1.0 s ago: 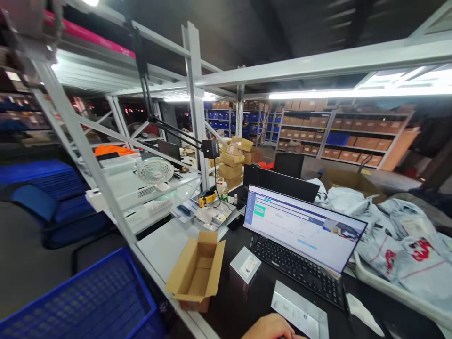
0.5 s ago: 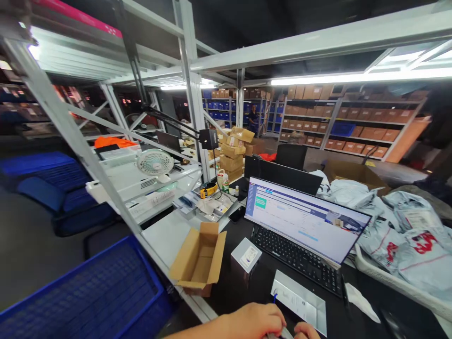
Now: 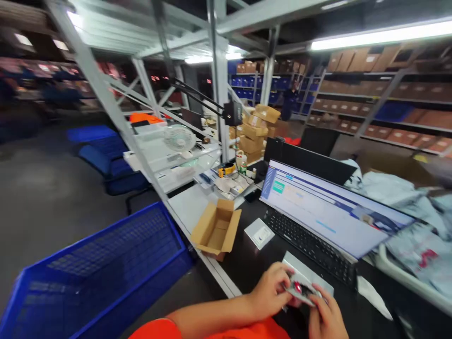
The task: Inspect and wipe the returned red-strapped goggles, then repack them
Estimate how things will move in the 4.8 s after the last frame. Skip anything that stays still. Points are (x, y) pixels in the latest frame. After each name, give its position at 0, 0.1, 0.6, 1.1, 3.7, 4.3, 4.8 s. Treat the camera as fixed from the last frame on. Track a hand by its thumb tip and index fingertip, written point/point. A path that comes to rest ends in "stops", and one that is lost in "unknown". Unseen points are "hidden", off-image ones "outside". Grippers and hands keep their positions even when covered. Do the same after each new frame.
red-strapped goggles: (299, 288) (297, 283) (300, 281) (303, 298) hidden hidden (354, 285)
small translucent plastic bag: (302, 288) (301, 281) (305, 277) (304, 293) hidden hidden (265, 250)
left hand: (291, 296)/(286, 291) (293, 292)/(286, 290) (292, 292)/(292, 294) (278, 290)/(281, 281) (282, 268)/(280, 272) (275, 271)/(270, 283) (265, 273)/(273, 261)
right hand: (308, 301)/(303, 294) (309, 298)/(304, 292) (302, 289)/(300, 284) (317, 304)/(315, 309) unknown

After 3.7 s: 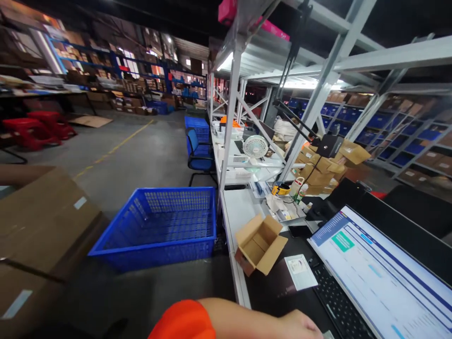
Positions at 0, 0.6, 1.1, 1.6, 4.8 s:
red-strapped goggles: hidden hidden outside outside (345, 313)
small translucent plastic bag: hidden hidden (302, 300) (313, 310) (313, 310)
left hand: outside outside (301, 331)/(315, 325) outside (345, 312)/(340, 312)

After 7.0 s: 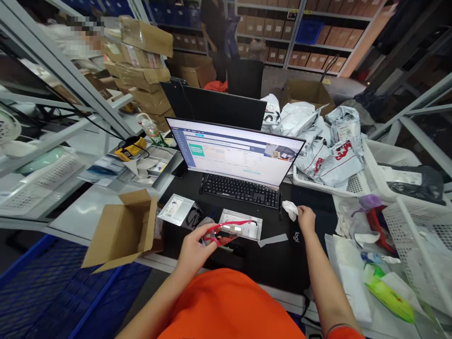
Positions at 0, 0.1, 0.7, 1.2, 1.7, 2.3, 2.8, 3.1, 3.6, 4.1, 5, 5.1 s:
red-strapped goggles: (225, 233) (226, 233) (212, 237) (212, 235) (225, 227) (229, 235) (224, 229) (224, 228) (227, 232) (223, 237) (219, 227) (219, 226)
white tissue: (290, 209) (291, 212) (274, 225) (273, 222) (252, 221) (240, 225) (241, 231) (231, 235) (225, 242) (223, 244) (216, 236) (212, 235)
left hand: (216, 240)/(220, 228) (217, 240)/(221, 227) (204, 244)/(207, 232) (207, 242)/(207, 230) (221, 236)/(221, 229) (226, 246)/(229, 232) (221, 238)/(222, 228) (222, 239)/(223, 227) (218, 245)/(219, 226) (219, 247)/(218, 228) (212, 242)/(215, 223) (212, 241)/(214, 223)
right hand: (299, 208)/(297, 208) (302, 211)/(299, 208) (276, 232)/(279, 222) (279, 223)/(277, 223) (264, 224)/(263, 226) (247, 230)/(251, 240) (255, 234)/(257, 234) (235, 246)/(244, 237) (219, 249)/(228, 235) (228, 240)/(227, 232) (216, 234)/(223, 227) (209, 238)/(219, 228)

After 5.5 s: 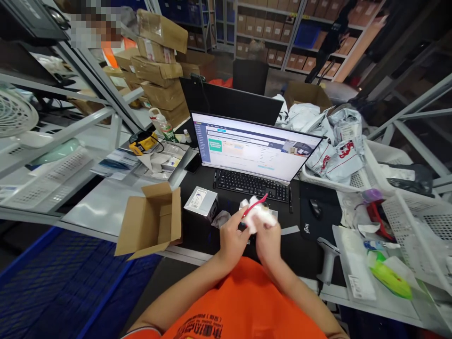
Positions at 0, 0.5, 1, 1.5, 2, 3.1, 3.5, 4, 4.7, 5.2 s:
red-strapped goggles: (252, 209) (256, 220) (262, 220) (262, 218) (262, 223) (259, 233) (261, 236) (254, 235) (256, 236) (258, 243)
white tissue: (258, 215) (269, 213) (272, 216) (266, 226) (283, 217) (261, 241) (280, 258) (265, 249) (260, 246) (280, 267)
left hand: (247, 224)/(249, 208) (248, 226)/(253, 211) (253, 229)/(259, 214) (252, 232)/(255, 216) (252, 230)/(256, 214) (264, 241)/(263, 233) (252, 235)/(260, 228) (251, 236)/(259, 230) (258, 241)/(257, 238) (249, 237)/(256, 231)
right hand: (255, 213)/(256, 209) (268, 208)/(265, 207) (273, 210)/(271, 208) (259, 223)/(263, 217) (282, 212)/(281, 210) (260, 238)/(268, 244) (274, 260)/(288, 257) (260, 252)/(277, 248) (255, 243)/(272, 247) (281, 276)/(295, 266)

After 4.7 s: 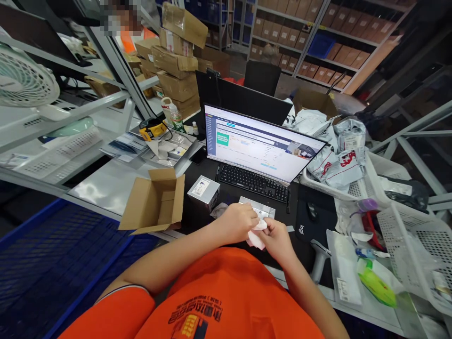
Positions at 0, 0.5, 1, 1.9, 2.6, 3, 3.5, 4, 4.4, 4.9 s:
red-strapped goggles: (254, 224) (256, 228) (259, 226) (264, 207) (267, 224) (261, 218) (260, 217) (261, 216) (265, 200) (254, 224)
white tissue: (257, 234) (274, 253) (259, 234) (268, 220) (276, 225) (267, 217) (266, 206) (267, 203) (263, 214) (260, 204)
left hand: (255, 229)/(255, 227) (248, 223)/(255, 218) (255, 224)/(260, 221) (247, 213)/(258, 196) (253, 237)/(263, 232) (253, 228)/(258, 225) (253, 224)/(258, 217) (253, 226)/(261, 218) (251, 221)/(258, 214) (244, 230)/(252, 226)
right hand: (253, 230)/(268, 236) (275, 259)/(289, 253) (258, 236)/(271, 239) (267, 218)/(274, 225) (270, 221)/(291, 232) (263, 216)/(272, 220) (269, 201)/(269, 204) (273, 195)/(273, 197) (259, 208)/(261, 207) (267, 197)/(264, 198)

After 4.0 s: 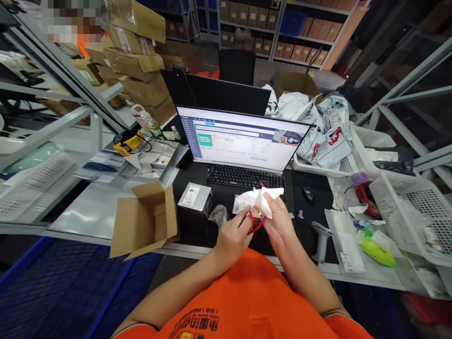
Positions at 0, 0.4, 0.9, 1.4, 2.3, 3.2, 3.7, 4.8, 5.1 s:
red-strapped goggles: (256, 216) (257, 197) (250, 224) (256, 234) (252, 240) (248, 243) (255, 244) (250, 252) (253, 254)
white tissue: (258, 201) (256, 213) (253, 203) (271, 214) (258, 251) (284, 231) (279, 228) (267, 257) (266, 259)
left hand: (249, 226)/(256, 217) (247, 222)/(252, 213) (241, 232)/(248, 227) (239, 236)/(248, 236) (251, 243)/(251, 247) (242, 242)/(239, 244) (245, 237)/(244, 242) (249, 244)/(247, 246) (254, 247)/(250, 251)
right hand: (264, 193)/(265, 193) (252, 208)/(254, 205) (258, 194)/(256, 195) (271, 221)/(283, 221) (252, 252)/(272, 246) (286, 235)/(287, 234) (283, 230)/(281, 229) (263, 259)/(282, 251) (258, 253)/(280, 248)

